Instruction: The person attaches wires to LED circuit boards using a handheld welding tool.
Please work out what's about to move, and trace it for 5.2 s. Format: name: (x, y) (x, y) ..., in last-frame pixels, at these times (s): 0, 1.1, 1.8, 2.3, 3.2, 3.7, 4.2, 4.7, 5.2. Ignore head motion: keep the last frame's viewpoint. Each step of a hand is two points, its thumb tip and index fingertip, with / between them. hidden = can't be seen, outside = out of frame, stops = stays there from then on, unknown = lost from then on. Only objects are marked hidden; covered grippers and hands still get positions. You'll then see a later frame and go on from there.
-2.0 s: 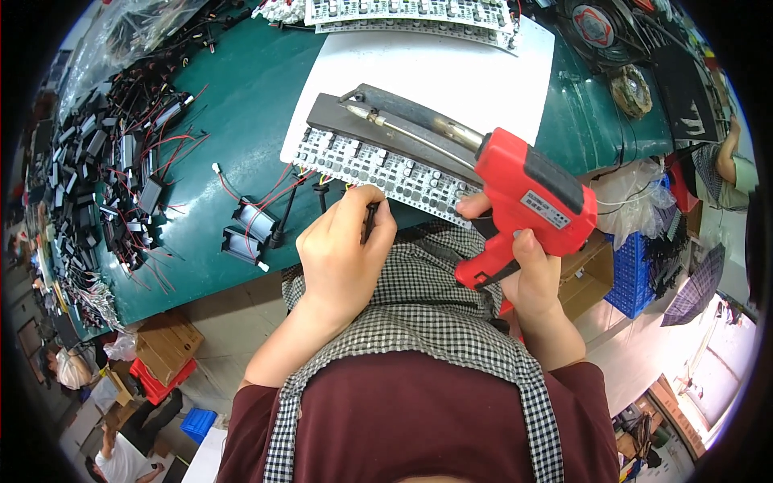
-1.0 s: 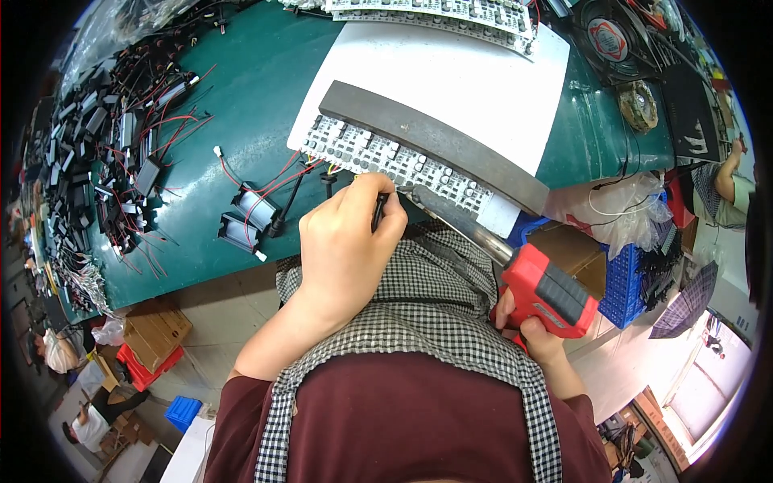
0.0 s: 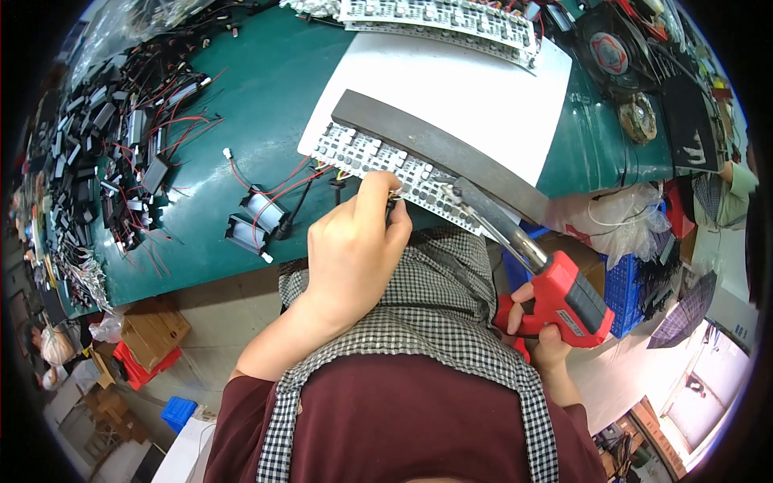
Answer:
red soldering gun: (556, 278) (581, 264) (578, 266) (584, 263) (587, 260) (594, 256) (580, 260) (546, 270) (529, 269)
short black connector cable: (390, 209) (389, 249) stops
black plastic battery holder with wires: (185, 92) (185, 92) (196, 95) (228, 60) (244, 54) (235, 69) (235, 131) (244, 205) (243, 199)
left hand: (395, 208)/(391, 196) (168, 119)/(162, 117) (190, 102)/(177, 99) (213, 58)/(226, 69) (257, 116)/(265, 104) (224, 73)/(222, 70) (287, 180)/(281, 180) (360, 212)/(352, 213) (365, 206)/(353, 214)
right hand: (551, 336)/(518, 286) (574, 309)/(558, 263) (570, 316)/(553, 265) (575, 311)/(563, 262) (578, 309)/(569, 259) (589, 304)/(578, 256) (570, 321)/(547, 259) (546, 331)/(509, 282) (507, 335)/(499, 267)

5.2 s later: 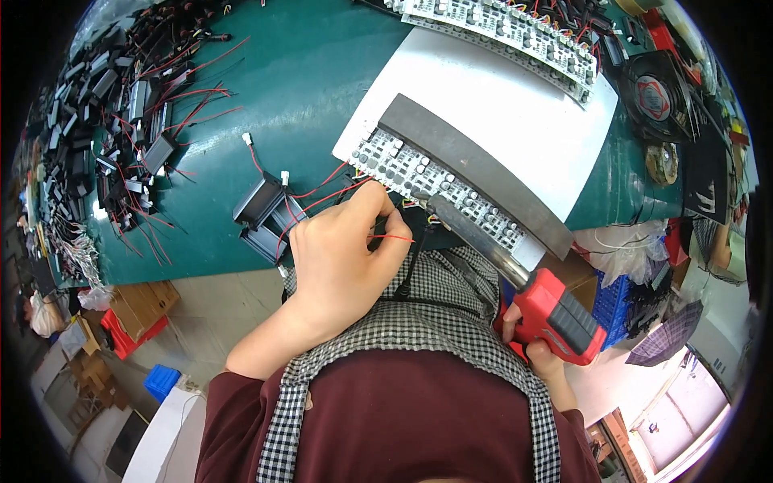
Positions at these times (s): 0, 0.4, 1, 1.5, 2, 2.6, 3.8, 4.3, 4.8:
red soldering gun: (540, 292) (532, 295) (530, 292) (557, 290) (568, 295) (554, 294) (534, 287) (543, 284) (577, 279)
left hand: (391, 216)/(379, 225) (388, 214)/(379, 225) (390, 219)/(381, 225) (384, 212)/(377, 222) (387, 228)/(379, 218) (383, 209)/(377, 208) (386, 207)/(378, 211) (382, 205)/(373, 207) (367, 185)/(355, 188)
right hand: (514, 355)/(510, 283) (499, 348)/(515, 284) (498, 343)/(514, 282) (554, 350)/(519, 292) (554, 358)/(526, 291) (548, 358)/(520, 292) (535, 346)/(510, 307) (542, 349)/(509, 287) (568, 339)/(539, 281)

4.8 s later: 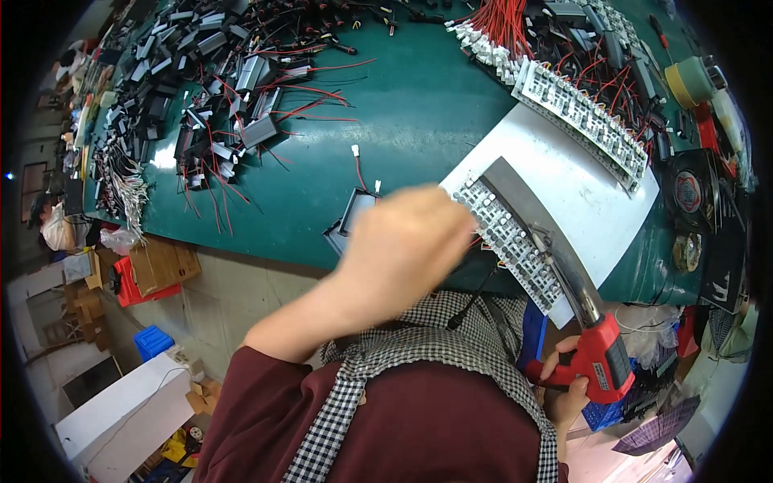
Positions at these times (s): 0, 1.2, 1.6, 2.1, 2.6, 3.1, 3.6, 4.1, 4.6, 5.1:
red soldering gun: (598, 338) (601, 348) (590, 357) (571, 358) (562, 358) (563, 357) (559, 355) (574, 355) (584, 355) (575, 358)
thin red and black wire lead: hidden (355, 17) (449, 263) (456, 264) (459, 265) (458, 264) (459, 266) (459, 266) (471, 260) (453, 267)
left hand: (456, 221)/(447, 220) (331, 28)/(344, 33) (474, 267)/(475, 261) (476, 265)/(472, 262) (477, 261)/(473, 261) (473, 262)/(470, 259) (476, 259)/(472, 259) (474, 260)/(471, 259) (465, 270)/(479, 256) (474, 270)/(468, 268)
right hand: (583, 386)/(564, 337) (582, 396)/(573, 342) (571, 404)/(551, 354) (562, 406)/(540, 357) (529, 400)/(549, 345) (532, 401)/(552, 342) (530, 398)/(544, 342) (564, 402)/(542, 352) (561, 409)/(557, 347) (555, 405)/(559, 339)

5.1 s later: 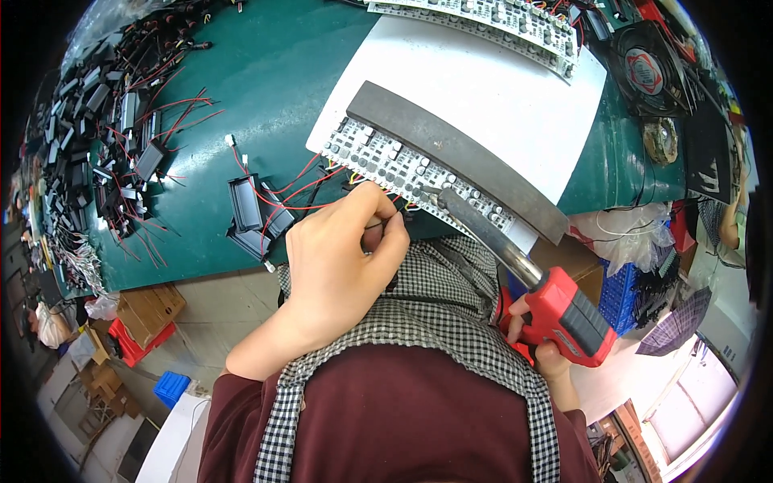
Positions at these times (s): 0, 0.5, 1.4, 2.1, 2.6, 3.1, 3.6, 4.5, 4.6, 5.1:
red soldering gun: (553, 292) (543, 295) (537, 295) (568, 291) (568, 284) (587, 277) (584, 278) (581, 236) (581, 234) (571, 230)
short black connector cable: hidden hidden hidden hidden hidden hidden outside (466, 291) (466, 291) (466, 300)
left hand: (392, 222)/(380, 223) (385, 213)/(378, 217) (385, 210)/(378, 217) (396, 214)/(385, 216) (387, 207)/(380, 210) (392, 222)/(378, 218) outside (466, 292)/(470, 275) (462, 290)/(478, 267) (459, 306)/(470, 286)
right hand: (539, 356)/(530, 272) (517, 352)/(526, 279) (507, 355)/(523, 284) (553, 351)/(528, 294) (558, 346)/(527, 281) (575, 333)/(552, 280) (574, 336)/(560, 275) (487, 306)/(524, 258) (492, 297)/(527, 256) (485, 301)/(518, 259)

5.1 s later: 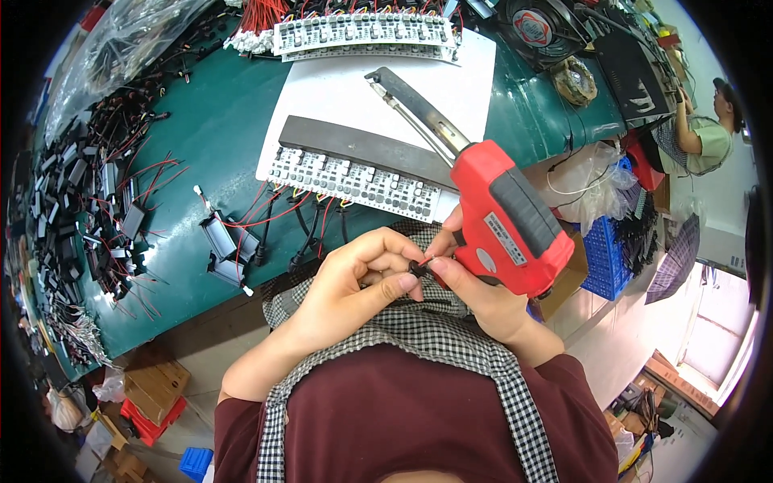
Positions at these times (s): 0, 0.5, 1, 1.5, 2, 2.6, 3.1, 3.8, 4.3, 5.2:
red soldering gun: (486, 176) (512, 183) (484, 175) (478, 175) (478, 184) (481, 164) (490, 197) (487, 179) (537, 237) (520, 268)
short black connector cable: (415, 269) (409, 257) (410, 263) (414, 273) (416, 270) (412, 258) (394, 268) (389, 280) (361, 237) (365, 224)
left hand: (412, 278)/(418, 259) (402, 258)/(411, 245) (404, 270)/(406, 249) (406, 275)/(411, 258) (410, 274)/(413, 260) (404, 264)/(413, 244) (404, 273)/(409, 251) (410, 286)/(397, 257) (368, 242)/(358, 226) (367, 234)/(357, 217)
right hand: (432, 264)/(447, 218) (441, 265)/(458, 222) (432, 267)/(445, 219) (433, 266)/(446, 215) (432, 271)/(470, 173) (425, 250)/(440, 205) (421, 261)/(483, 172) (421, 264)/(440, 224) (517, 293)/(495, 243) (501, 325)/(499, 263)

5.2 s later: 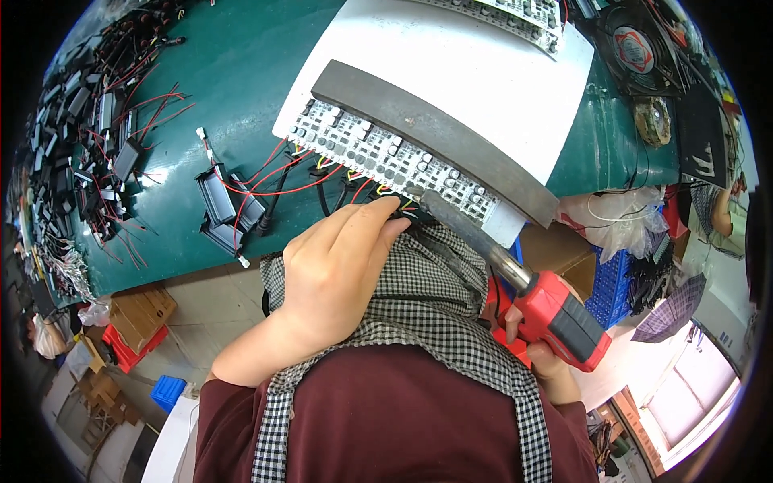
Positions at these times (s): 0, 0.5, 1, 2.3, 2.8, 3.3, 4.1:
red soldering gun: (545, 297) (541, 297) (538, 295) (547, 300) (548, 301) (538, 304) (587, 275)
right hand: (510, 351)/(525, 282) (505, 348)/(524, 280) (503, 352)/(523, 276) (509, 348)/(524, 293) (509, 352)/(527, 286) (504, 353)/(522, 289) (578, 342)/(540, 275)

